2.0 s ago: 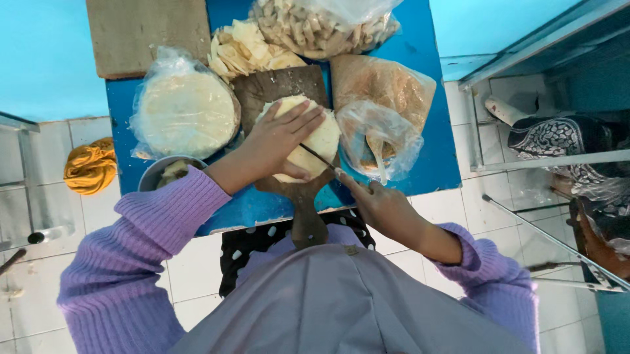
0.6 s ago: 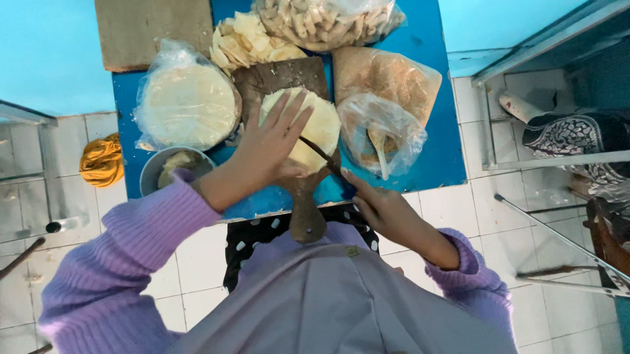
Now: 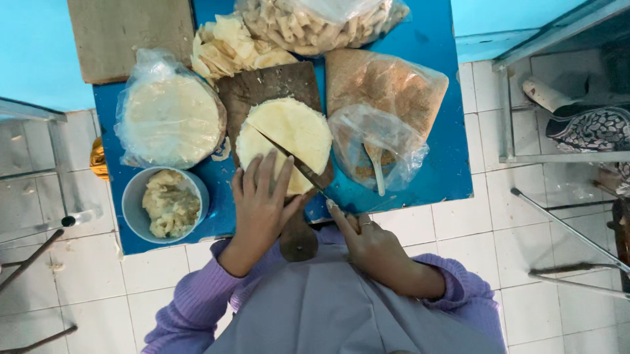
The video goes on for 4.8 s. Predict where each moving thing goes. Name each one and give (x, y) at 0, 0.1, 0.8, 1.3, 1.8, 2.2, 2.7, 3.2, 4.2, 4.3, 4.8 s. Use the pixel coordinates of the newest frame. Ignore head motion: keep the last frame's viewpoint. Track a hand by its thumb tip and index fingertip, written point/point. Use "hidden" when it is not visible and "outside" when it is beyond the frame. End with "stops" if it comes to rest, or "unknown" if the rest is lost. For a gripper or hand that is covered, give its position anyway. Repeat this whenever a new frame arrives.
kitchen knife with wooden handle: (317, 187) (321, 189) (325, 190) (311, 177) (294, 168) (297, 169) (290, 160) (290, 154) (303, 161) (307, 163) (303, 166)
left hand: (300, 197)/(288, 158) (299, 196)/(289, 161) (299, 201)/(298, 176) (270, 166)/(232, 141) (266, 152)/(239, 138) (256, 149)/(242, 136) (262, 147)/(244, 132) (269, 150)/(259, 137) (271, 147)/(256, 130) (270, 148)/(256, 132) (271, 155)/(252, 135)
right hand: (355, 235)/(336, 202) (352, 245)/(344, 205) (365, 235)/(348, 206) (351, 221)/(338, 190) (338, 211)/(315, 183) (336, 217)/(322, 187) (329, 203)/(312, 171) (332, 194)/(311, 163) (339, 206)/(328, 178) (344, 210)/(332, 182) (342, 213)/(329, 184)

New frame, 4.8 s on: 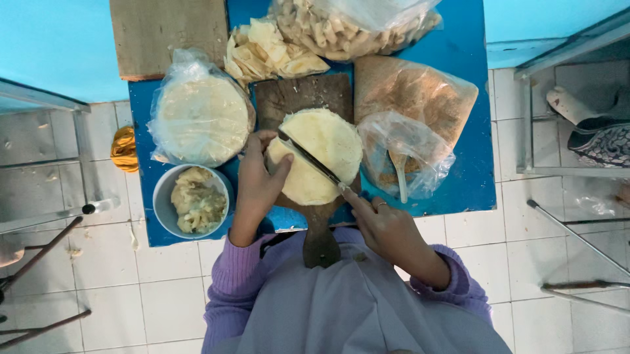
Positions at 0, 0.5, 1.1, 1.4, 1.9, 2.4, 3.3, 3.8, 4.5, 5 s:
kitchen knife with wooden handle: (321, 167) (328, 174) (338, 172) (340, 172) (477, 134) (469, 141) (468, 146) (463, 151) stops
stack of pale pastry wrappers: (323, 148) (323, 148) (323, 148) (323, 148) (323, 148) (323, 148) (326, 140) (329, 138) (312, 185) (314, 191)
half-round stack of pastry wrappers: (299, 180) (302, 181) (257, 210) (217, 117) (196, 124) stops
left hand: (291, 155)/(273, 135) (284, 167)/(278, 151) (255, 193)/(246, 171) (199, 95)/(182, 83) (281, 100)/(281, 82) (299, 112)/(291, 110) (293, 115)/(287, 103) (309, 121)/(294, 104) (344, 147)/(331, 98) (323, 186)/(321, 154)
right hand: (358, 216)/(347, 187) (363, 221)/(351, 193) (375, 208)/(363, 180) (369, 202)/(366, 169) (479, 168)/(526, 143) (469, 168)/(516, 144) (456, 167)/(510, 149) (451, 172)/(512, 150) (351, 163)/(366, 98) (353, 147)/(399, 75)

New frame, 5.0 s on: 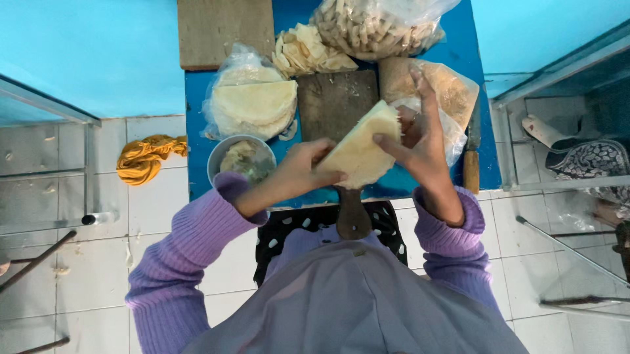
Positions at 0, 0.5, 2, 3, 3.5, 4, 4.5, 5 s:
kitchen knife with wooden handle: (472, 144) (472, 144) (490, 146) (393, 169) (361, 172) (360, 174) (362, 170) (361, 175)
stack of pale pastry wrappers: (362, 149) (349, 155) (356, 140) stops
left hand: (345, 177)/(342, 150) (325, 153)/(314, 143) (366, 154)/(363, 130) (352, 176)/(356, 151) (343, 181)/(341, 152) (348, 181)/(345, 153) stops
right hand: (374, 139)/(417, 73) (370, 153)/(405, 103) (481, 176)/(507, 155) (395, 214)/(404, 179) (367, 229)/(374, 190) (368, 232)/(373, 194) (386, 224)/(380, 186) (376, 228)/(374, 190)

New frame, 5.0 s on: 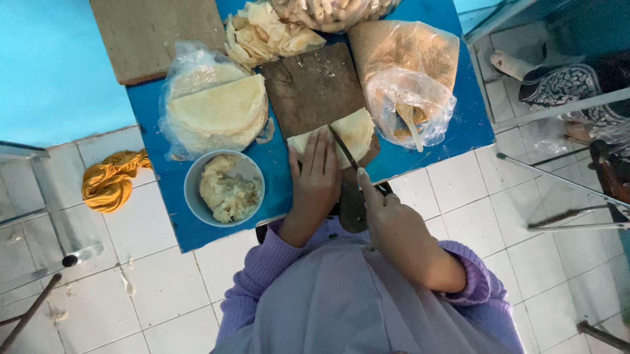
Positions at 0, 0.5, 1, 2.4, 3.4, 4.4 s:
kitchen knife with wooden handle: (351, 160) (346, 158) (343, 156) (341, 162) (358, 156) (479, 114)
stack of pale pastry wrappers: (341, 139) (341, 139) (341, 139) (341, 139) (341, 139) (347, 124)
left hand: (336, 163)/(329, 138) (333, 162)/(327, 136) (328, 160)/(323, 135) (322, 157)/(314, 134) (304, 153)/(282, 128) (327, 114)/(300, 102)
right hand: (376, 209)/(367, 171) (369, 210)/(363, 171) (365, 209)/(356, 174) (369, 210)/(363, 178) (387, 198)/(382, 165) (477, 145)/(505, 116)

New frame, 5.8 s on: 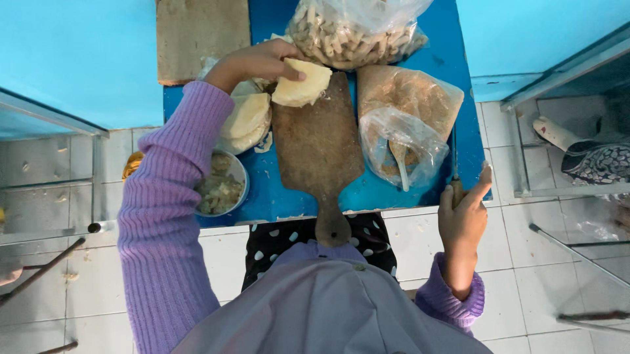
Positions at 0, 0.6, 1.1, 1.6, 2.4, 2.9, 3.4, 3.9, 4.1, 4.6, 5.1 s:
kitchen knife with wooden handle: (455, 162) (459, 166) (464, 161) (458, 166) (342, 172) (343, 170) (345, 171) (346, 172) (341, 164) (336, 157) (337, 159)
half-round stack of pastry wrappers: (244, 115) (244, 113) (233, 117) (334, 158) (327, 149) stops
left hand: (310, 80)/(309, 67) (239, 118)/(230, 107) (233, 125)/(221, 104) (340, 151)/(339, 142) (334, 187)/(319, 151) (345, 184)/(327, 151) (346, 185)/(336, 164) (341, 187)/(335, 160) (341, 189)/(337, 166) (337, 188)/(332, 162) (333, 190)/(327, 162)
right hand: (450, 189)/(488, 167) (454, 191)/(494, 170) (459, 193)/(500, 170) (455, 202)/(499, 176) (365, 216)/(360, 182) (366, 222)/(363, 188) (367, 225)/(365, 191) (373, 226)/(366, 193) (361, 211)/(356, 180) (359, 205)/(352, 172) (359, 210)/(353, 178)

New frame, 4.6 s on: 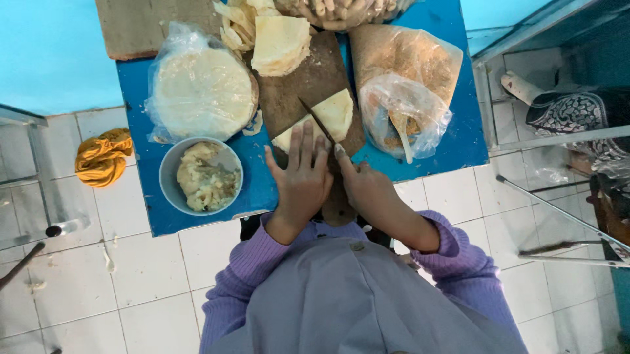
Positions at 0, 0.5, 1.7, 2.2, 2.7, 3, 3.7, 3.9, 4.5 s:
kitchen knife with wooden handle: (326, 133) (326, 135) (449, 134) (453, 145) stops
wedge-shaped stack of pastry wrappers: hidden hidden (298, 173) (337, 201) (347, 204) (344, 200) (330, 85) (334, 70) (343, 69)
left hand: (327, 164)/(320, 137) (323, 167)/(314, 138) (298, 177)/(286, 163) (324, 222)/(327, 219) (332, 214)/(327, 188) (323, 194)/(314, 188) (185, 92)/(158, 86) (198, 104)/(168, 100) (213, 96)/(165, 50)
right hand: (350, 180)/(341, 147) (350, 184)/(342, 152) (431, 161)/(469, 123) (353, 215)/(368, 223) (366, 206)/(391, 231) (360, 202)/(380, 222) (335, 74)/outside (341, 60)/outside (351, 65)/outside

